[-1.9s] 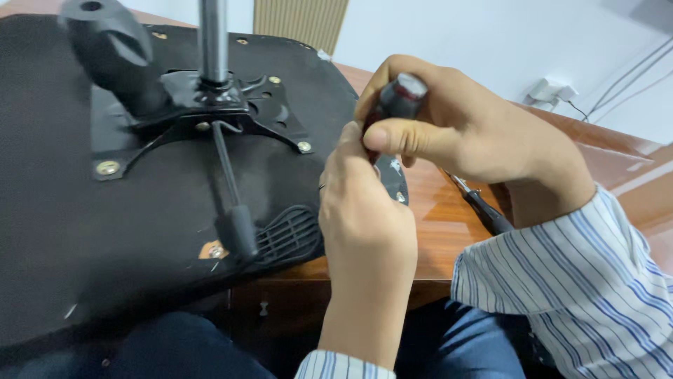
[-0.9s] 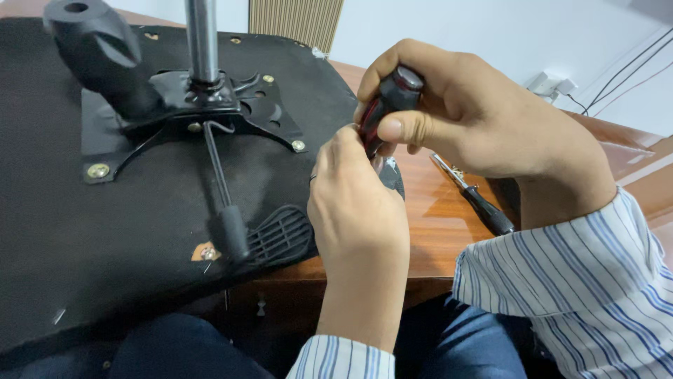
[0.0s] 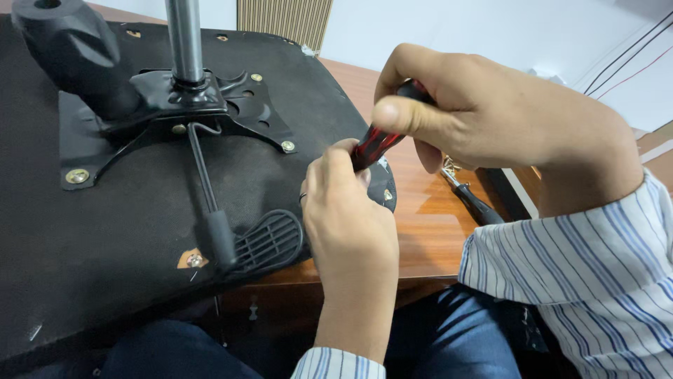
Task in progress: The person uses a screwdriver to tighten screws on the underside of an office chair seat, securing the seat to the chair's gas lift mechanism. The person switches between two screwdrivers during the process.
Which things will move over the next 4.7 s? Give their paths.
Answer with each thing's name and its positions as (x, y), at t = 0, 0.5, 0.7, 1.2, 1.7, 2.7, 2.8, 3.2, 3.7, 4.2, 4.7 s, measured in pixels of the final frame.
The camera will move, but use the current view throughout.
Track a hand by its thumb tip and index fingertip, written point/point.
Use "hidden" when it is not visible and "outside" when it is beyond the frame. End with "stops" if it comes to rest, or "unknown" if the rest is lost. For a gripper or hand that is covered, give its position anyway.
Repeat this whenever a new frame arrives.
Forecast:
red and black screwdriver: (371, 147) (365, 146) (365, 147) (371, 140) (374, 152) (358, 146) (359, 153) (354, 167) (373, 154) (452, 155) (426, 203)
left hand: (361, 174)/(355, 147) (351, 183)/(352, 157) (349, 179)/(348, 156) (338, 190)/(348, 173) (345, 194)/(349, 184) (346, 194)/(346, 195) (347, 193)/(346, 192) (347, 199)/(344, 196) (316, 222)/(333, 169) (315, 212)/(327, 179) (354, 218)/(358, 186)
right hand: (381, 121)/(395, 109) (369, 135)/(358, 107) (376, 126)/(386, 103) (392, 140)/(378, 121) (396, 153)/(375, 145) (368, 143)/(346, 97) (375, 138)/(365, 114) (390, 185)/(365, 160) (433, 138)/(427, 146) (479, 185)/(498, 175) (437, 221)/(451, 216)

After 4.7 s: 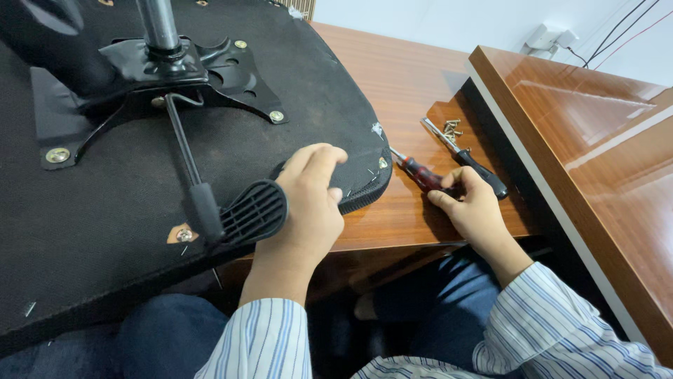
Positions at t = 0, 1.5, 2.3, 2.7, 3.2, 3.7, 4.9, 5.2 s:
black-handled screwdriver: (466, 160) (451, 130) (353, 181) (288, 171) (323, 89) (309, 95) (320, 104) (328, 96)
left hand: (338, 190)/(341, 156) (308, 178)/(315, 141) (300, 201)/(293, 189) (297, 194)/(292, 192) (310, 172)/(317, 158) (311, 167)/(315, 166) stops
right hand: (431, 194)/(445, 188) (543, 84)/(533, 77) (470, 92)/(467, 74) (426, 60)/(439, 20) (343, 49)/(350, 3) (331, 39)/(340, 1) outside/(359, 22) outside/(369, 12)

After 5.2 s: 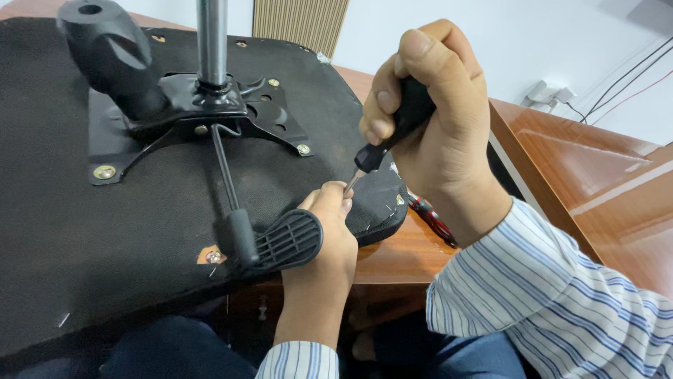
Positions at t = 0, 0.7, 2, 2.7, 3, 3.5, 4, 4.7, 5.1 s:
black-handled screwdriver: (383, 143) (370, 156) (369, 144) (389, 129) (444, 119) (447, 128) (412, 144) (378, 146) (376, 144)
left hand: (343, 197)/(344, 196) (343, 200)/(346, 197) (348, 187)/(354, 180) (374, 177)/(373, 171) (394, 186)/(392, 176) (355, 199)/(356, 187) (316, 215)/(321, 216) (338, 212)/(328, 209) (336, 207)/(325, 211)
right hand: (418, 37)/(411, 75) (413, 63)/(415, 95) (377, 76)/(372, 93) (396, 80)/(392, 68) (472, 80)/(474, 53) (501, 81)/(496, 67) (445, 109)/(445, 79) (380, 125)/(396, 78) (385, 119)/(394, 71)

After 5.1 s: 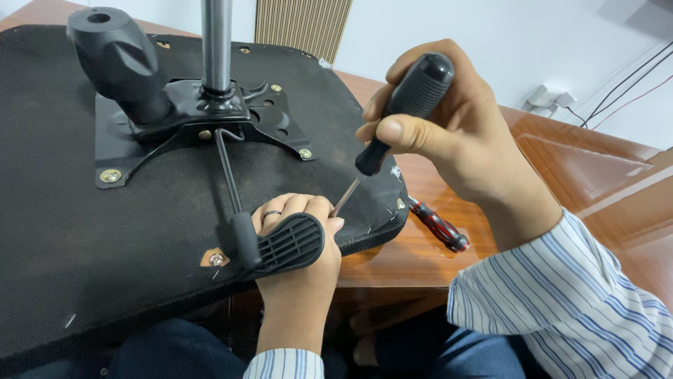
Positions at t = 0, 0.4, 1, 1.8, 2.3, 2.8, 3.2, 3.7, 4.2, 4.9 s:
black-handled screwdriver: (377, 149) (373, 153) (374, 148) (379, 147) (378, 142) (374, 146) (367, 147) (362, 155) (365, 153) (390, 153)
left hand: (338, 211)/(327, 215) (338, 211)/(328, 212) (334, 208)/(329, 209) (332, 209)/(330, 207) (334, 208)/(340, 205) stops
right hand: (386, 126)/(394, 79) (388, 141)/(393, 95) (395, 104)/(395, 51) (398, 101)/(405, 59) (407, 103)/(424, 43) (394, 92)/(405, 46) (401, 81)/(403, 46) (401, 100)/(406, 74) (462, 47)/(430, 81) (464, 22)/(417, 71)

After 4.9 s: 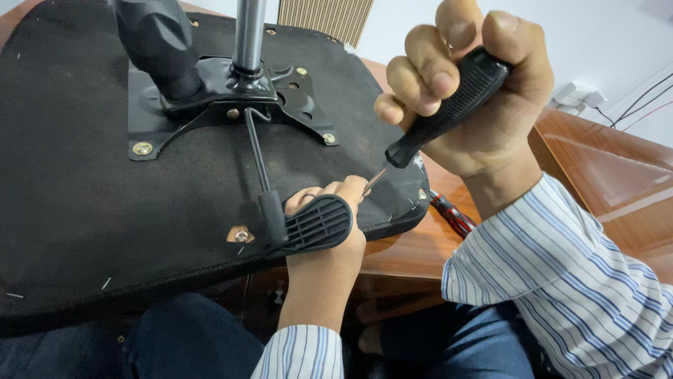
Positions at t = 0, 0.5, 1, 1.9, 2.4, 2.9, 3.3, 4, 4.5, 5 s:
black-handled screwdriver: (419, 135) (437, 136) (438, 139) (421, 135) (426, 137) (420, 144) (416, 134) (417, 134) (405, 134) (420, 131)
right hand: (508, 0)/(454, 51) (521, 73)/(507, 64) (498, 76)/(477, 76) (450, 97)/(465, 62) (459, 98)/(472, 52) (425, 103)/(464, 76) (447, 114)/(464, 31) (444, 111)/(474, 42) (403, 100)/(442, 44) (435, 91)/(468, 53)

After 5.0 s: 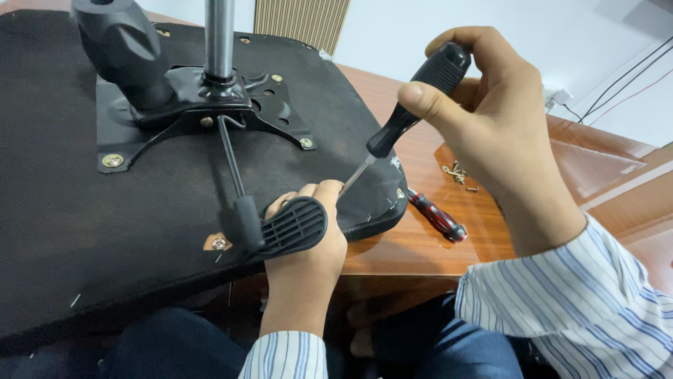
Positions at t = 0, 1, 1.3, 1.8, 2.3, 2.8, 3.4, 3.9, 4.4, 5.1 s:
red and black screwdriver: (431, 213) (436, 204) (487, 149) (426, 153) (398, 149) (364, 151) (343, 166) (359, 137) (362, 157) (353, 132)
black-handled screwdriver: (391, 132) (324, 160) stops
left hand: (324, 200)/(333, 187) (315, 186)/(312, 165) (320, 199)/(328, 187) (324, 204)/(337, 194) (324, 200)/(333, 193) (339, 198)/(338, 194) (338, 197)/(335, 200) (337, 192)/(341, 193) (339, 194)/(343, 192) (331, 192)/(339, 197)
right hand: (402, 92)/(432, 54) (447, 217)/(454, 209) (526, 147)/(529, 125) (462, 137)/(463, 100) (432, 135)/(430, 94) (374, 150)/(360, 117) (371, 28)/(367, 101) (404, 13)/(370, 72) (430, 44)/(400, 93) (345, 87)/(355, 42)

